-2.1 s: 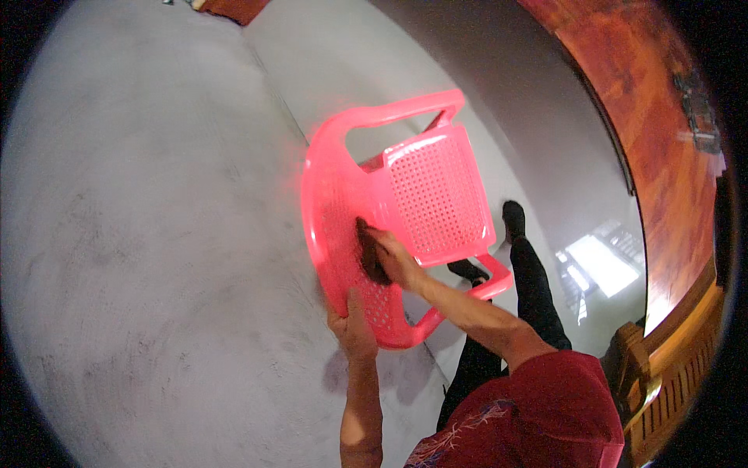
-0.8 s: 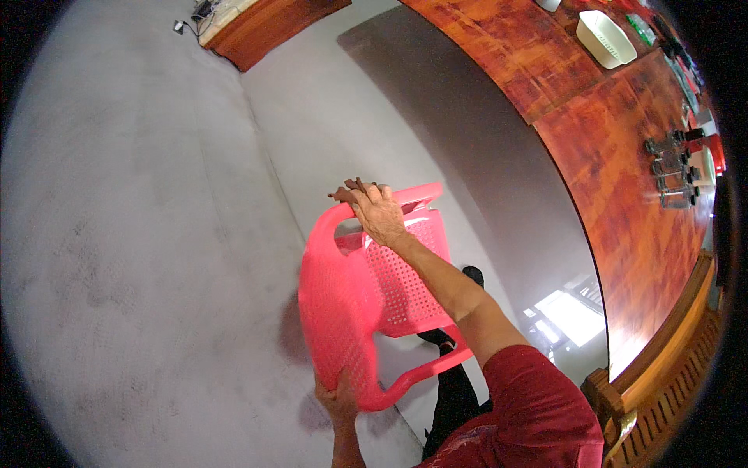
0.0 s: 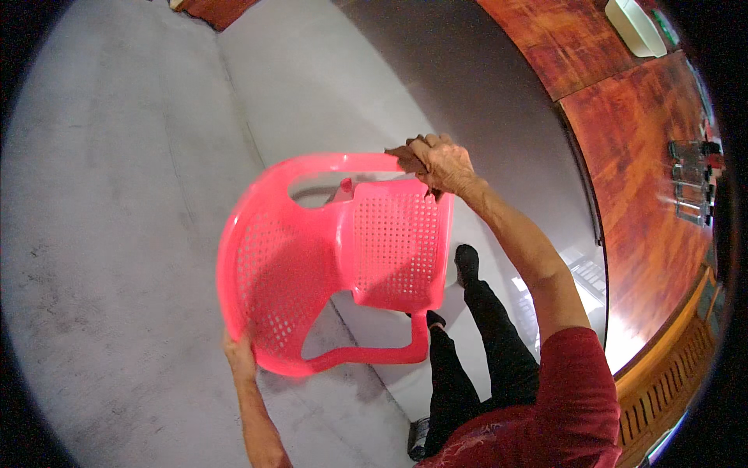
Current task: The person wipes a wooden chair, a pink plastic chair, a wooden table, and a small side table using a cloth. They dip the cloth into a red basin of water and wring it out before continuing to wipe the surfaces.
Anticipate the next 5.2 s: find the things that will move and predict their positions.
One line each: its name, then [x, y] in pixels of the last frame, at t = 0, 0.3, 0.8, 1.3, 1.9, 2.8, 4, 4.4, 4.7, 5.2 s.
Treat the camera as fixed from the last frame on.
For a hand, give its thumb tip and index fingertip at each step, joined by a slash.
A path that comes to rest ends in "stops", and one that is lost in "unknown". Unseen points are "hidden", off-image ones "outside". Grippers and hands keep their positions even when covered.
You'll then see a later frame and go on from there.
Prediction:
pink plastic chair: [339, 252] [343, 225] [343, 226] [341, 223] [343, 216] [338, 224] [340, 210] stops
brown cloth: [411, 158] [420, 133] [440, 153] [420, 237] [409, 196] [352, 197] [459, 157] [456, 159] [444, 161] [458, 164]
left hand: [251, 323]/[246, 312] [246, 290]/[231, 283] [399, 325]/[392, 321] [392, 323]/[388, 324] [394, 321]/[390, 324] [396, 315]/[390, 321] [385, 318]/[380, 323] [393, 321]/[386, 325] [397, 322]/[389, 327] [386, 311]/[385, 317]
right hand: [422, 169]/[419, 148] [430, 148]/[428, 124] [436, 155]/[463, 125] [429, 254]/[420, 233] [414, 203]/[406, 190] [366, 205]/[360, 194] [456, 148]/[452, 152] [452, 149]/[449, 153] [446, 150]/[445, 154] [465, 160]/[454, 155]

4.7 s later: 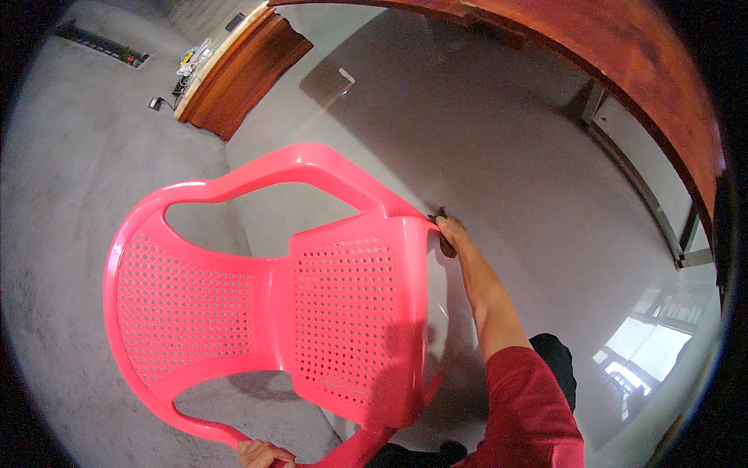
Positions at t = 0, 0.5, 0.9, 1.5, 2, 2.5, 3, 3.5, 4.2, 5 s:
pink plastic chair: [275, 310] [279, 309] [280, 309] [280, 318] [261, 292] [269, 297] [265, 293] [255, 291] [255, 291] [264, 293]
brown cloth: [444, 234] [427, 222] [426, 373] [437, 392] [412, 317] [448, 310] [438, 307] [316, 389] [281, 387] [371, 268]
left hand: [298, 457]/[291, 460] [294, 439]/[296, 447] [297, 432]/[295, 444] outside/[314, 451] [355, 390]/[299, 386] [348, 387]/[301, 371] [353, 382]/[302, 374] [277, 403]/[273, 346] [225, 373]/[244, 353] [325, 351]/[313, 359]
right hand: [441, 217]/[445, 224] [431, 211]/[420, 211] [415, 393]/[421, 369] [441, 406]/[437, 393] [407, 335]/[412, 310] [440, 317]/[441, 304] [426, 319]/[425, 307] [342, 398]/[324, 384] [315, 397]/[297, 383] [379, 276]/[368, 267]

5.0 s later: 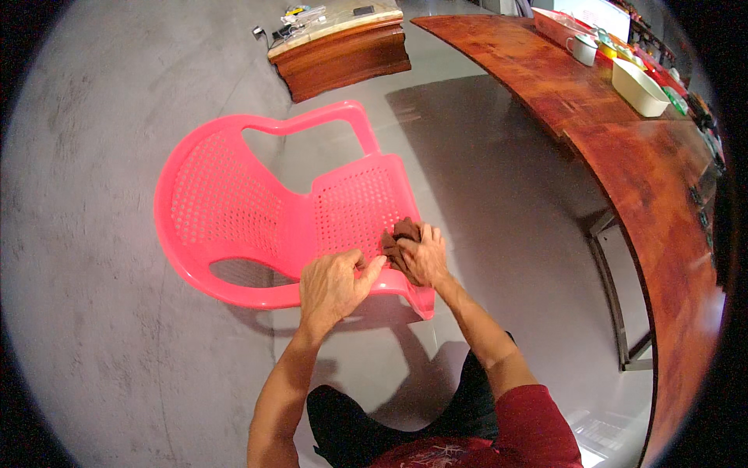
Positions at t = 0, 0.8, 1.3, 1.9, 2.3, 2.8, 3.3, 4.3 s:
pink plastic chair: [304, 225] [312, 240] [318, 260] [320, 255] [320, 258] [315, 265] [320, 260] [317, 254]
brown cloth: [401, 243] [415, 273] [407, 295] [408, 283] [383, 297] [347, 230] [339, 326] [426, 247]
left hand: [380, 264]/[356, 273] [347, 335]/[328, 338] [343, 382]/[319, 378] [347, 374]/[321, 371] [350, 383]/[322, 376] [352, 383]/[323, 377] [351, 378]/[323, 374] [346, 369]/[323, 370]
right hand: [404, 252]/[399, 242] [416, 272]/[428, 247] [411, 276]/[409, 268] [380, 310]/[389, 289] [391, 325]/[381, 299] [342, 249]/[346, 226] [359, 353]/[341, 334] [431, 271]/[438, 245]

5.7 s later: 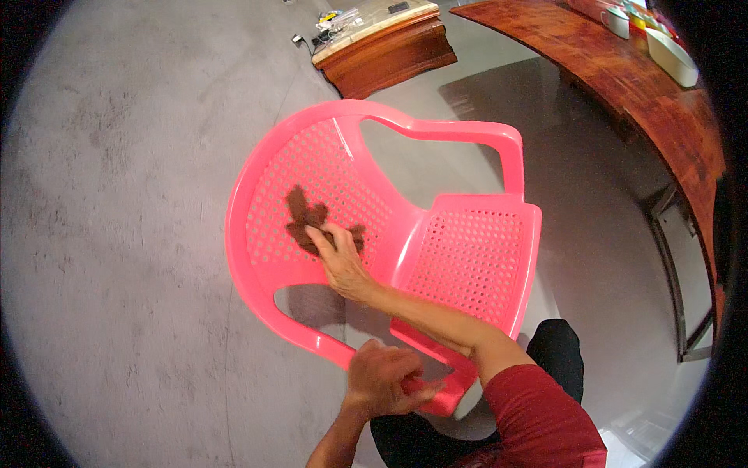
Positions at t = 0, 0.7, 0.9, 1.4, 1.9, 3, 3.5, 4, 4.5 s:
pink plastic chair: [395, 243] [383, 249] [384, 248] [392, 244] [403, 248] [422, 244] [417, 249] [377, 278] [372, 269]
brown cloth: [313, 225] [333, 158] [242, 227] [265, 150] [405, 113] [523, 187] [483, 310] [451, 304] [386, 320]
left hand: [440, 383]/[410, 379] [447, 379]/[419, 375] [451, 375]/[422, 374] [451, 378]/[421, 376] [442, 378]/[413, 376] [427, 379]/[404, 377] [441, 367]/[417, 368] [434, 374]/[420, 344] [335, 323]/[353, 309]
right hand: [332, 252]/[318, 227] [327, 189]/[328, 160] [275, 251]/[248, 230] [280, 166]/[260, 147] [423, 132]/[418, 115] [520, 196]/[524, 196] [483, 346]/[488, 330] [458, 340]/[444, 321] [435, 332]/[436, 276]

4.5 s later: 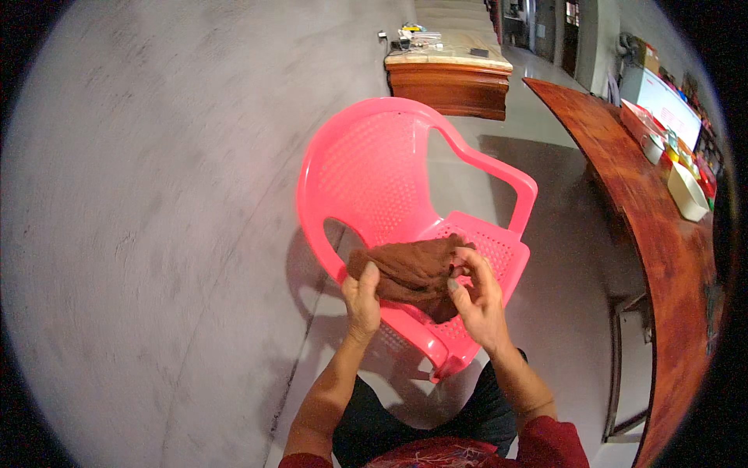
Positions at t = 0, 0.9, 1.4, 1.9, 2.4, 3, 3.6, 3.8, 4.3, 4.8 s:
pink plastic chair: [415, 232] [433, 241] [450, 241] [467, 261] [480, 272] [494, 244] [490, 260] [491, 259] [501, 258] [493, 255]
brown cloth: [411, 273] [385, 291] [369, 196] [402, 246] [426, 168] [446, 296] [430, 226] [444, 267] [434, 222] [464, 270]
left hand: [368, 262]/[384, 258] [405, 280]/[405, 269] [381, 168]/[372, 174] [423, 214]/[408, 226] [414, 128]/[430, 133] [470, 323]/[475, 293] [432, 205]/[439, 199] [450, 237]/[453, 231] [436, 244]/[442, 229] [488, 282]/[471, 266]
right hand: [444, 294]/[461, 251] [487, 340]/[485, 316] [502, 322]/[500, 296] [496, 342]/[494, 327] [526, 364]/[529, 344] [530, 361]/[533, 349] [525, 373]/[538, 348] [526, 368]/[537, 346] [535, 365]/[538, 345] [526, 359]/[531, 343]

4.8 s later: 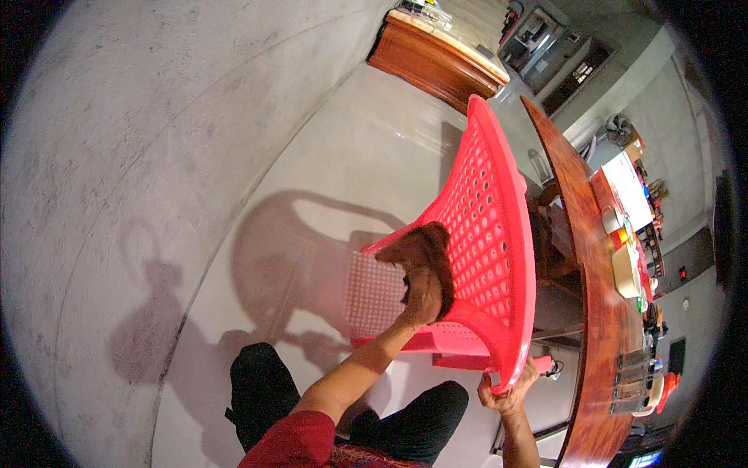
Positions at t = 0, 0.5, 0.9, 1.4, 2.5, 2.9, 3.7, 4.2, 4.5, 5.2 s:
pink plastic chair: [473, 257] [476, 247] [467, 258] [464, 256] [452, 253] [451, 246] [434, 228] [434, 228] [425, 223] [423, 235]
brown cloth: [423, 257] [446, 281] [405, 287] [354, 312] [396, 192] [367, 261] [268, 312] [426, 262] [394, 256] [448, 296]
left hand: [447, 279]/[433, 256] [458, 308]/[465, 294] [423, 310]/[424, 300] [364, 323]/[364, 323] [432, 239]/[422, 211] [402, 272]/[398, 259] [264, 322]/[242, 269] [420, 317]/[428, 299] [403, 340]/[386, 345] [393, 332]/[381, 340]
right hand: [485, 377]/[495, 362] [481, 374]/[498, 353] [486, 371]/[494, 359] [478, 374]/[494, 353] [475, 376]/[487, 358] [463, 355]/[471, 342] [355, 294]/[373, 238] [423, 281]/[428, 259] [380, 262]/[377, 242] [445, 301]/[450, 288]

